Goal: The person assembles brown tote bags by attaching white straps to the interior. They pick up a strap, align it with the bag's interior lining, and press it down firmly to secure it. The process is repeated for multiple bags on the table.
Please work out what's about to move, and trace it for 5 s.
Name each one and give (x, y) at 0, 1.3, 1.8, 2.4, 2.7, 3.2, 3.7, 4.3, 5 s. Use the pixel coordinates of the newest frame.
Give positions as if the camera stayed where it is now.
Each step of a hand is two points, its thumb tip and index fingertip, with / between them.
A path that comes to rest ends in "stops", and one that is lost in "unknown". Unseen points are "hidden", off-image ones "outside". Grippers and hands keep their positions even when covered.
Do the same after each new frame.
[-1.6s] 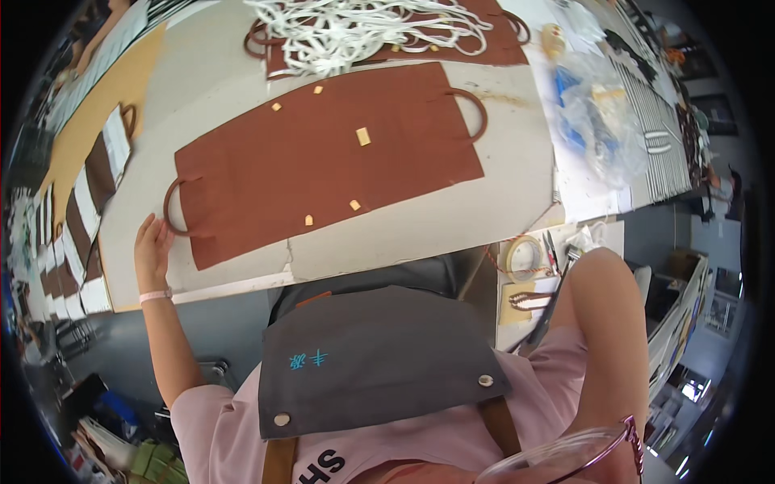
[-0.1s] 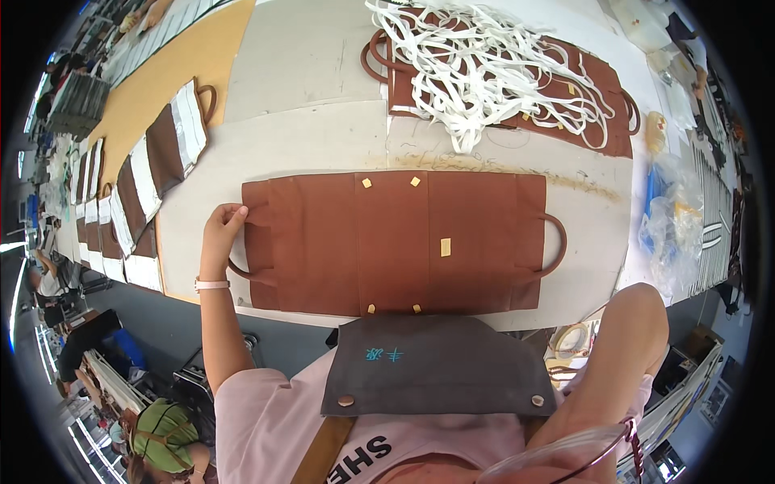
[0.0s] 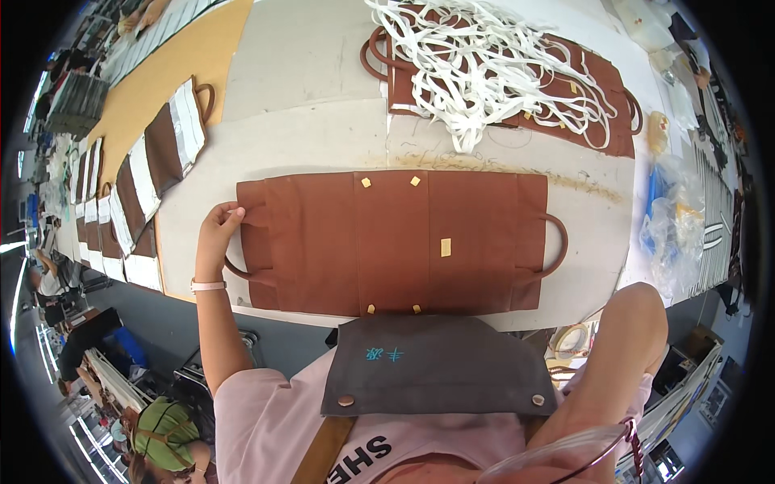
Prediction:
brown tote bag panel with gold studs: (394, 242) (402, 236) (402, 236) (399, 241) (420, 259) (405, 267) (403, 263) (370, 279) (334, 216)
left hand: (241, 208)/(240, 207) (470, 313)/(488, 294) (484, 301)/(500, 277) (485, 298)/(504, 283) (460, 321)/(485, 310) (423, 360)/(440, 344) (424, 356)/(438, 346) (435, 383)/(437, 377) (184, 268)/(178, 255)

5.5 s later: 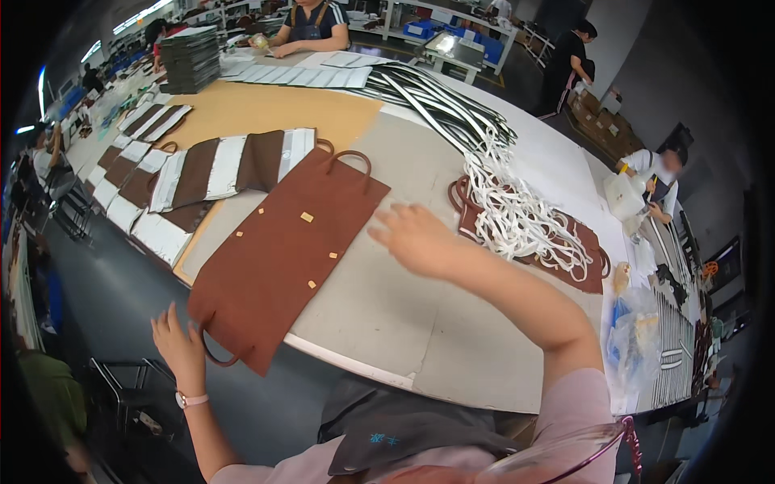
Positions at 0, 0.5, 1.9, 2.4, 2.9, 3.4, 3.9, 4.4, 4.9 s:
tote bag panel with brown and white lining: (228, 167) (232, 172) (519, 361) (495, 344) (474, 342) (468, 346) (466, 327) (462, 337) (493, 335)
left hand: (188, 325)/(176, 303) (247, 172)/(256, 165) (453, 314)/(449, 304) (359, 290)/(353, 279) (351, 298)/(351, 276) (362, 284)/(363, 269) (324, 291)/(323, 283) (323, 300)/(324, 283) (376, 284)/(375, 266)
right hand: (398, 243)/(374, 227) (508, 396)/(512, 355) (575, 405)/(575, 403) (585, 365)/(586, 359) (558, 376)/(567, 370) (551, 377)/(564, 370) (550, 366)/(548, 362) (553, 369)/(550, 365) (557, 331)/(557, 326)

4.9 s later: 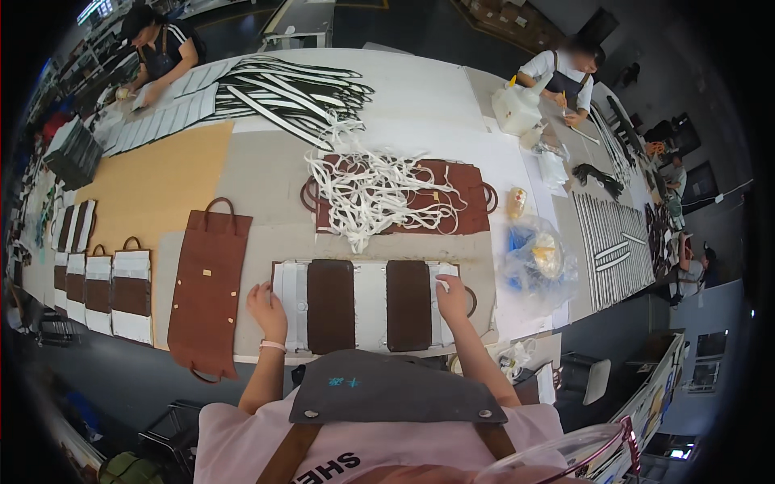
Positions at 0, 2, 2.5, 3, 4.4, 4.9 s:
white strap: hidden (421, 254) (430, 304) (419, 330) (367, 326) (409, 310)
left hand: (272, 295)/(267, 283) (401, 295)/(416, 288) (361, 346)/(374, 347) (348, 361)/(360, 366) (306, 327)/(308, 331) (336, 319)/(339, 314)
right hand: (438, 283)/(438, 278) (426, 270)/(412, 264) (417, 320)/(399, 312) (434, 320)/(412, 322) (432, 322)/(433, 327) (431, 308)/(432, 290)

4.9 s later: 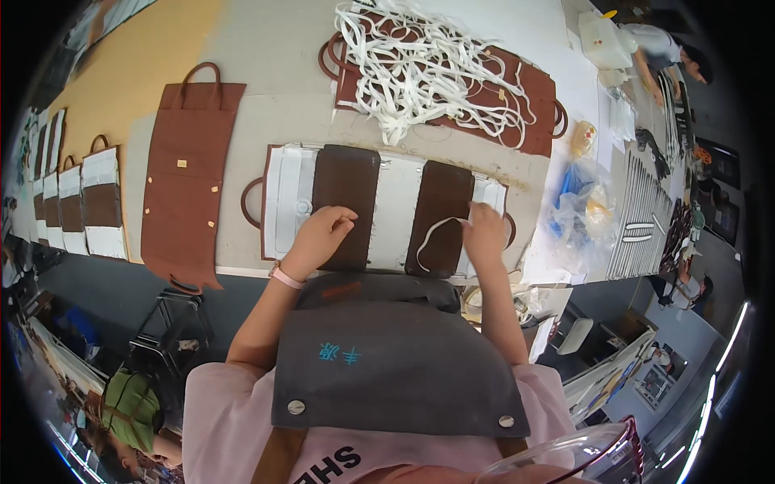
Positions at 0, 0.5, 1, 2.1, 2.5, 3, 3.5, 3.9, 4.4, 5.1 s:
white strap: (438, 224) (459, 229) (414, 228) (309, 157) (309, 156) (310, 156) (328, 160) (320, 162) (328, 159) (365, 167)
left hand: (350, 227)/(353, 221) (339, 209)/(347, 198) (337, 221)/(343, 217) (318, 192)/(300, 162) (314, 188)/(299, 160) (313, 189)/(303, 160) (313, 191)/(302, 160) (313, 189)/(301, 156) (313, 186)/(312, 158) (332, 192)/(316, 156)
right hand: (464, 228)/(471, 207) (407, 229)/(413, 226) (358, 231)/(362, 226) (311, 157)/(318, 160) (310, 157)/(318, 160) (310, 157)/(318, 160) (333, 161)/(342, 166) (326, 163)/(335, 168) (333, 159)/(342, 162) (380, 169)/(387, 176)

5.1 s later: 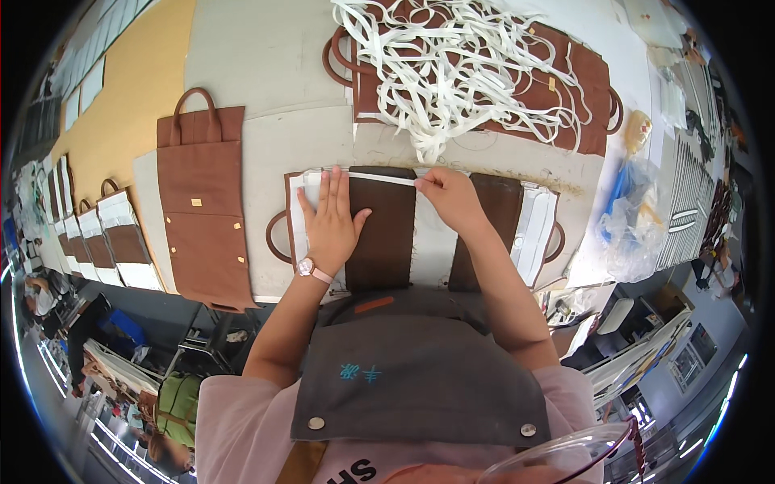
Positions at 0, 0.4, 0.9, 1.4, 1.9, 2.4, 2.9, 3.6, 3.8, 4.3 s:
white strap: (400, 180) (401, 175) (403, 174) (405, 175) (409, 173) (436, 178) (434, 175) (440, 176) (438, 175) (464, 178)
left hand: (364, 209)/(342, 172) (364, 208)/(347, 172) (367, 210)/(360, 174) (396, 207)/(388, 168) (407, 203)/(403, 163) (406, 206)/(405, 173) unknown
right hand: (416, 184)/(424, 189) (416, 177)/(425, 180) (414, 175)/(422, 177) (409, 173)/(419, 175) (410, 178)/(423, 177) (472, 181)/(481, 185) (470, 177)/(479, 182) (466, 177)/(476, 180) (465, 176)/(475, 180) (502, 193)/(505, 200)

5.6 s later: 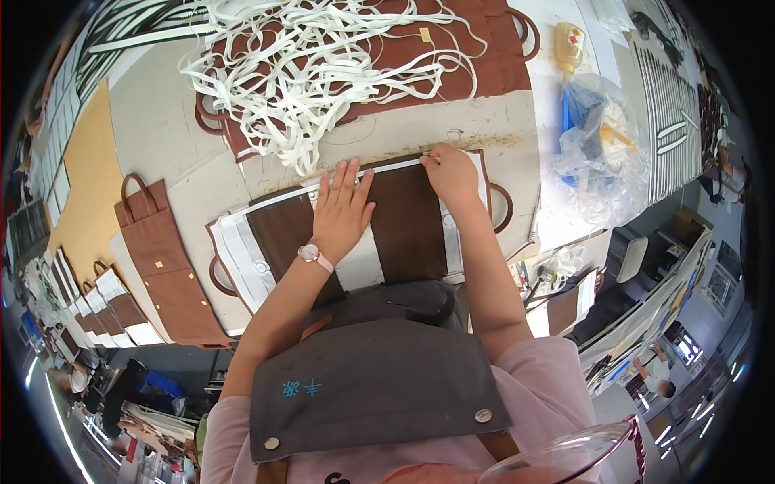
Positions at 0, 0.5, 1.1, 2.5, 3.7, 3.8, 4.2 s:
white strap: (371, 171) (346, 178) stops
left hand: (372, 205)/(369, 169) (398, 200)/(396, 164) (370, 210)/(369, 182) (407, 196)/(414, 160) unknown
right hand: (423, 158)/(433, 160) (440, 163)/(448, 159) (408, 183)/(410, 184) (445, 161)/(452, 161) (458, 174)/(461, 162) (454, 175)/(457, 161) (452, 161)/(456, 152)

